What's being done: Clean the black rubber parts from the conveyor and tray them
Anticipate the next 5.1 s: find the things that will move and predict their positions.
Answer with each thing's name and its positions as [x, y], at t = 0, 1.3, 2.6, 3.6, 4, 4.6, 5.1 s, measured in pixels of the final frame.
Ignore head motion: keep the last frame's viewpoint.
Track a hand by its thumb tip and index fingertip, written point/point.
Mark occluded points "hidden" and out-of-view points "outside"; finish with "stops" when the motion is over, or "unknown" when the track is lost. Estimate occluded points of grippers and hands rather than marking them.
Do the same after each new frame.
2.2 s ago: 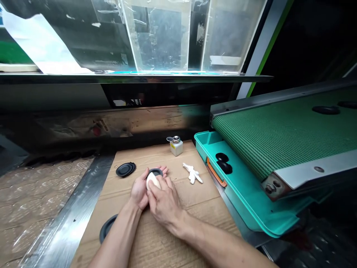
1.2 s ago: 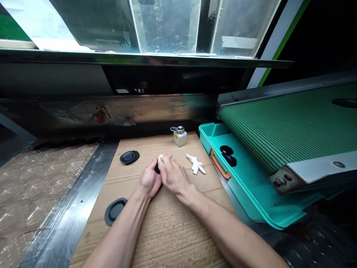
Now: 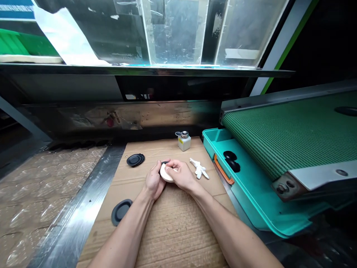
black oval rubber part: [165, 165] [158, 166] [171, 179] [165, 172] [169, 173] [173, 176] [171, 176]
white half-round sponge pad: [166, 173] [180, 173] stops
small white cloth: [199, 169] [191, 163] hidden [180, 174] [173, 169] stops
left hand: [161, 162]/[169, 160] [154, 163]/[163, 160] [168, 166]/[173, 173] [163, 166]/[171, 167] [166, 166]/[172, 167] [168, 165]/[174, 168] [167, 165]/[174, 170]
right hand: [166, 170]/[166, 169] [190, 163]/[190, 163] [173, 170]/[172, 172] [179, 164]/[177, 166] [176, 168]/[175, 170] [176, 167]/[176, 169] [186, 136]/[184, 135]

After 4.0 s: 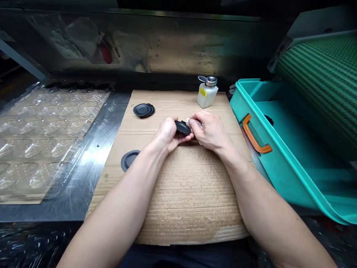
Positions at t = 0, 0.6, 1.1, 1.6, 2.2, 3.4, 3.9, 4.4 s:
black oval rubber part: [182, 128] [187, 131] [186, 131] [183, 129] [186, 132] [184, 131] [176, 124] hidden
small white cloth: [190, 122] [188, 122] [189, 123] [190, 123] hidden [196, 130] [223, 114] [228, 122]
left hand: [178, 119]/[187, 121] [182, 118]/[190, 122] [181, 116]/[190, 124] [178, 117]/[187, 123] [181, 117]/[187, 125] [180, 118]/[190, 125] [170, 118]/[184, 118] unknown
right hand: [193, 121]/[190, 124] [193, 120]/[192, 124] [212, 80]/[209, 79] [189, 113]/[186, 116] [188, 122]/[187, 126] [203, 122]/[200, 127] [217, 110]/[216, 104] [238, 95]/[239, 87]

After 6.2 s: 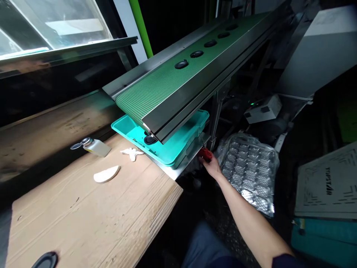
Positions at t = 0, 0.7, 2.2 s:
stack of black rubber parts: hidden [163, 261] outside
orange air blow gun: [206, 154] outside [231, 163]
left hand: [136, 201]/[142, 192] [153, 260]/[157, 258] outside
right hand: [202, 159]/[205, 152] outside [224, 168]/[225, 158]

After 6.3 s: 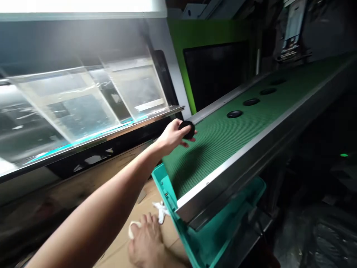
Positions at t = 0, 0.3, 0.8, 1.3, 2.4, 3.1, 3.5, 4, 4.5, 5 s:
white half-round sponge pad: [134, 228] [135, 220] [101, 244] [100, 260] [116, 250] [114, 231] [107, 241] [121, 222] [130, 230] [130, 233]
black oval rubber part: [187, 130] [99, 236] [101, 255] [111, 246] [111, 246] [114, 247] [107, 253] [114, 245] [99, 247] [97, 249]
left hand: [192, 128]/[187, 128] [99, 226]/[104, 216] [99, 247]/[107, 236] [101, 245]/[109, 234] [101, 244]/[112, 231] [105, 244]/[115, 233] [104, 244]/[113, 232] [103, 245]/[111, 235] [84, 253]/[101, 234] [83, 253]/[101, 236]
right hand: [131, 242]/[134, 231] [134, 228]/[134, 214] [99, 259]/[100, 245] [101, 258]/[103, 244] [112, 249]/[116, 246] [110, 242]/[115, 236] [106, 247]/[113, 239] [119, 232]/[124, 226] [129, 228]/[133, 222] [128, 231]/[133, 225]

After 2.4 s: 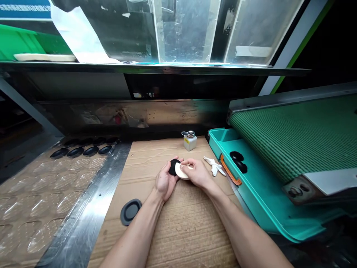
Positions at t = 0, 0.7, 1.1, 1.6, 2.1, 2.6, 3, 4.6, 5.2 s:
white half-round sponge pad: [182, 171] [180, 158] [174, 162] [185, 155] [187, 164] [186, 166] [185, 167] hidden [185, 171]
black oval rubber part: [175, 167] [176, 168] [170, 169] [175, 168] [167, 162] [167, 163] [174, 172] hidden [128, 212]
black oval rubber part: hidden hidden hidden hidden hidden hidden hidden [260, 164] [214, 159]
left hand: [171, 162]/[177, 157] [172, 163]/[180, 160] [171, 163]/[178, 159] [170, 163]/[177, 160] [159, 161]/[170, 155] [158, 160]/[171, 156] [177, 176]/[173, 166] [249, 162]/[246, 155] unknown
right hand: [181, 169]/[180, 169] [179, 164]/[178, 162] [175, 165]/[176, 163] [185, 161]/[185, 158] [188, 162]/[188, 159] [187, 164]/[188, 161] [186, 165]/[186, 167] unknown

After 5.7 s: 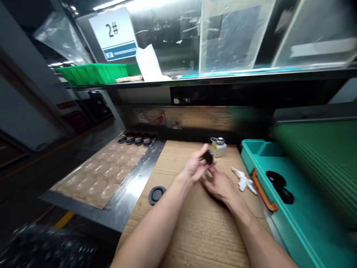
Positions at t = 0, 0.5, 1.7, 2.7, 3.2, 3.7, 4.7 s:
white half-round sponge pad: [207, 171] [202, 166] [219, 164] [213, 164] [210, 171] [209, 174] [220, 165]
black oval rubber part: [208, 157] [202, 161] [205, 169] [207, 171] [206, 167] [203, 168] [203, 166]
left hand: [210, 146]/[211, 151] [198, 157]/[210, 159] [202, 161]/[210, 165] [206, 162]/[215, 163] [204, 160]/[211, 160] [204, 161]/[212, 163] [200, 159]/[207, 158]
right hand: [207, 177]/[208, 168] [202, 170]/[203, 160] [215, 166]/[222, 157] [210, 167]/[212, 165] [209, 168]/[207, 166] [210, 169]/[207, 165] [221, 162]/[222, 158]

